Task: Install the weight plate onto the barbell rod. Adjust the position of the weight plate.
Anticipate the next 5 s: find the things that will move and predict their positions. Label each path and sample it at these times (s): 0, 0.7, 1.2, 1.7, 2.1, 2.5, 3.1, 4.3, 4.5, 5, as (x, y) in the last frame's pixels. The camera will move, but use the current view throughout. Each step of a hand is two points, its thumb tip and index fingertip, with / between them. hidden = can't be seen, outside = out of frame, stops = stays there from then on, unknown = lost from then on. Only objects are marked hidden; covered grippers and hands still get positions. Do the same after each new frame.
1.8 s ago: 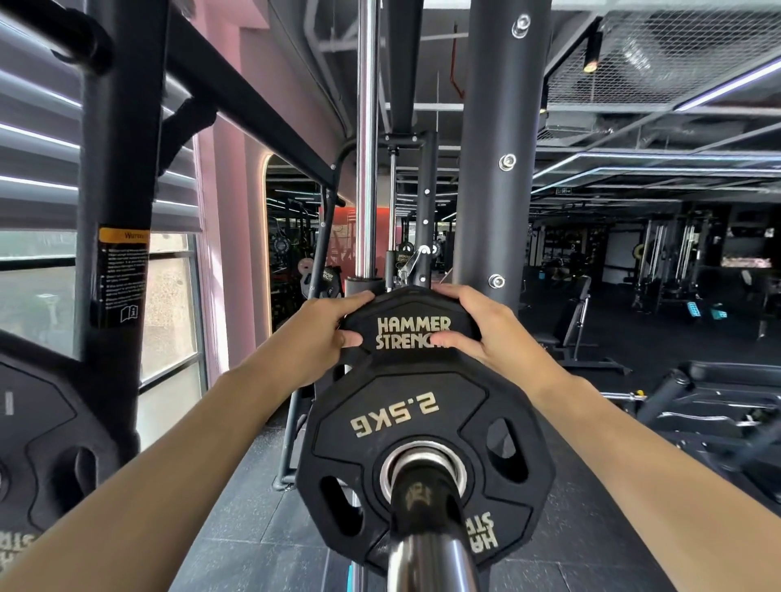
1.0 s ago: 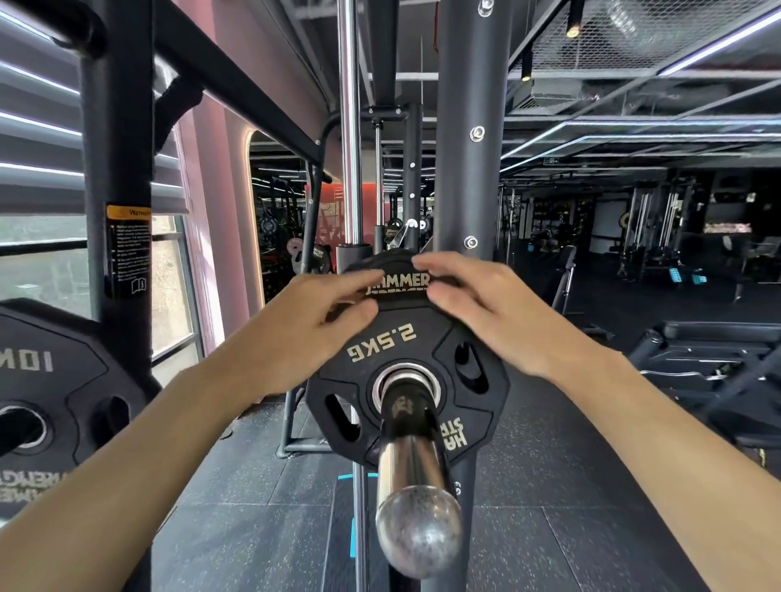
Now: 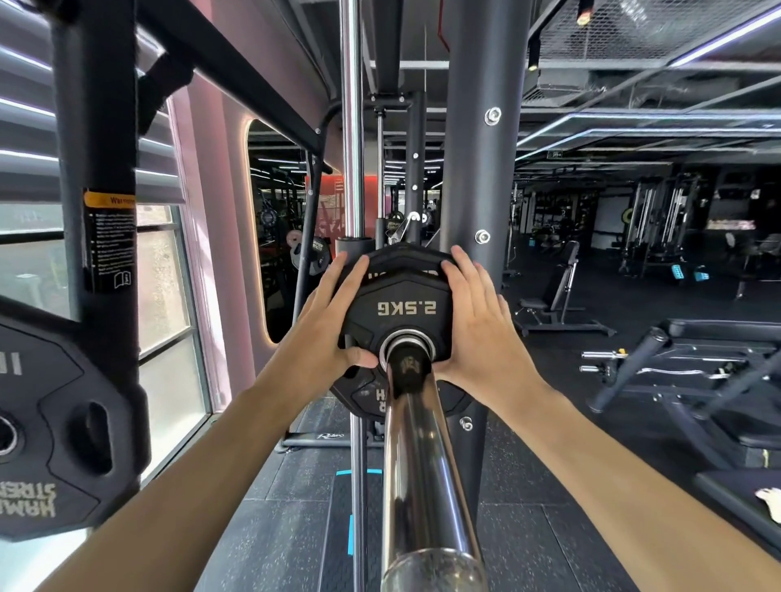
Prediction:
black 2.5 kg weight plate: (404, 352) (404, 349) (408, 349) (404, 348) (405, 350) (405, 352) (406, 351) (457, 362) (457, 362) hidden
black 5 kg weight plate: (402, 320) (402, 320) (402, 320) (402, 320) (402, 321) (403, 323) (403, 322) (505, 348) (505, 348) hidden
left hand: (375, 361)/(367, 254) (375, 333)/(346, 291) (389, 296)/(365, 281) (373, 333)/(357, 278) (373, 334)/(371, 276) (375, 337)/(368, 281) (375, 335)/(370, 276) outside outside (749, 407)/(670, 371)
right hand: (404, 372)/(446, 265) (418, 381)/(466, 291) (446, 340)/(445, 269) (421, 377)/(432, 264) (424, 380)/(420, 262) (424, 381)/(412, 261) (424, 378)/(412, 260) outside outside outside/(757, 383)

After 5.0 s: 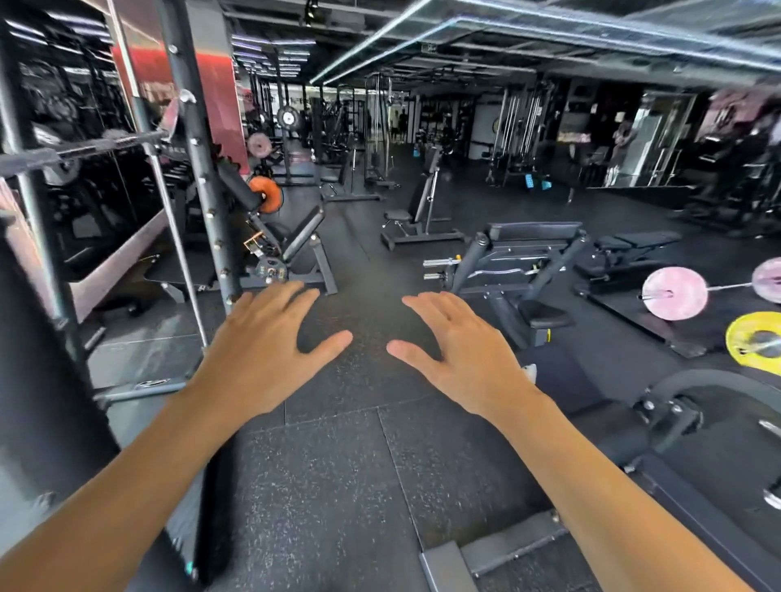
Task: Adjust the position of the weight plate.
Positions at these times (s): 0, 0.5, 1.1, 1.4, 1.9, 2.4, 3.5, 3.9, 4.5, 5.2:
black 5 kg weight plate: hidden hidden hidden hidden hidden hidden (230, 120) (230, 120) (200, 125) (197, 124)
left hand: (349, 335)/(314, 291) (341, 258)/(319, 245) (371, 221)/(351, 215) (360, 213)/(341, 206) (320, 199)/(305, 192) (312, 190)/(298, 186) (261, 155)/(243, 151) (231, 136)/(216, 129) (187, 121)/(178, 100) (186, 116)/(177, 99)
right hand: (395, 341)/(407, 296) (359, 252)/(369, 236) (386, 218)/(388, 212) (371, 213)/(372, 205) (324, 202)/(322, 197) (315, 187)/(312, 186) (265, 149)/(252, 145) (234, 134)/(219, 121) (212, 125)/(189, 103) (212, 129)/(192, 105)

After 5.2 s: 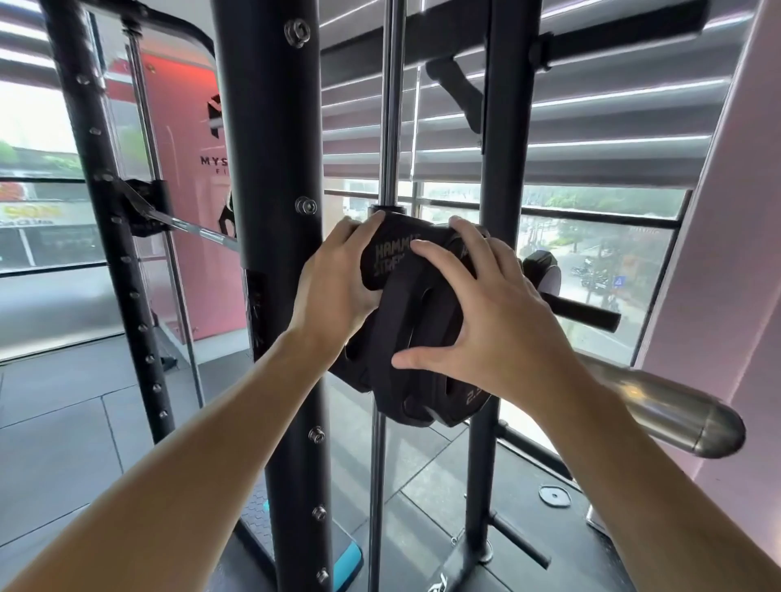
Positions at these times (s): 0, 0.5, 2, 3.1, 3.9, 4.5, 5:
black 2.5 kg weight plate: (454, 344) (459, 334) (479, 343) stops
black 2.5 kg weight plate: (405, 339) (406, 327) (441, 327) (441, 327) hidden hidden hidden
black 5 kg weight plate: (381, 308) (373, 306) (397, 316) (422, 308) (417, 304) (418, 303) (424, 304)
left hand: (403, 274)/(382, 209) (383, 255)/(372, 199) (438, 241)/(448, 217) (411, 310)/(393, 220) (386, 289)/(382, 217) (391, 264)/(382, 219) (400, 259)/(390, 216)
right hand: (389, 363)/(416, 241) (404, 334)/(455, 202) (492, 241)/(462, 223) (456, 256)/(430, 213) (418, 259)/(389, 205) (435, 259)/(409, 208) (432, 250)/(409, 212)

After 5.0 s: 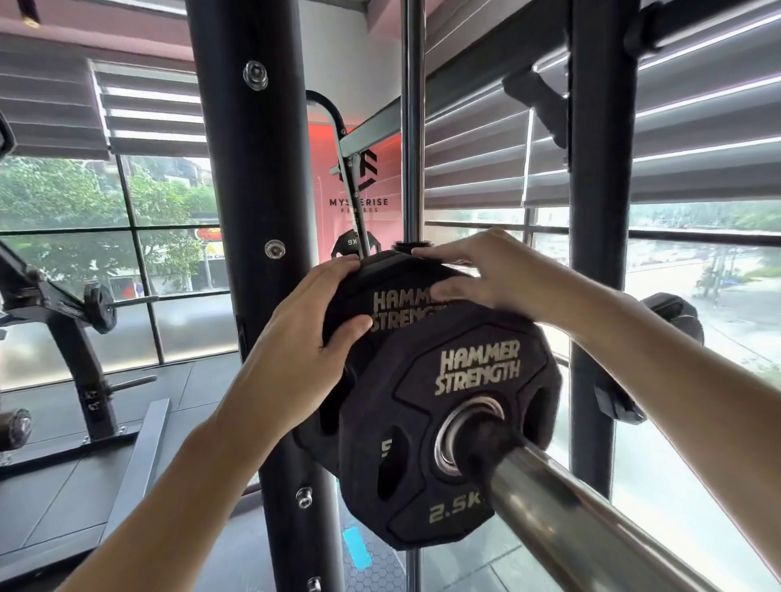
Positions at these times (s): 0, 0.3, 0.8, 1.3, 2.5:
black 2.5 kg weight plate: (464, 433) (464, 433) (458, 426) (414, 387) (415, 389)
black 5 kg weight plate: (400, 366) (406, 378) (417, 382) (397, 363) (393, 366)
left hand: (365, 309)/(362, 257) (434, 354)/(416, 244) (463, 425)/(393, 249) (418, 389)/(380, 260) (406, 349)/(376, 259)
right hand: (432, 295)/(410, 249) (440, 311)/(409, 239) (473, 408)/(422, 239) (424, 370)/(399, 260) (422, 368)/(401, 256)

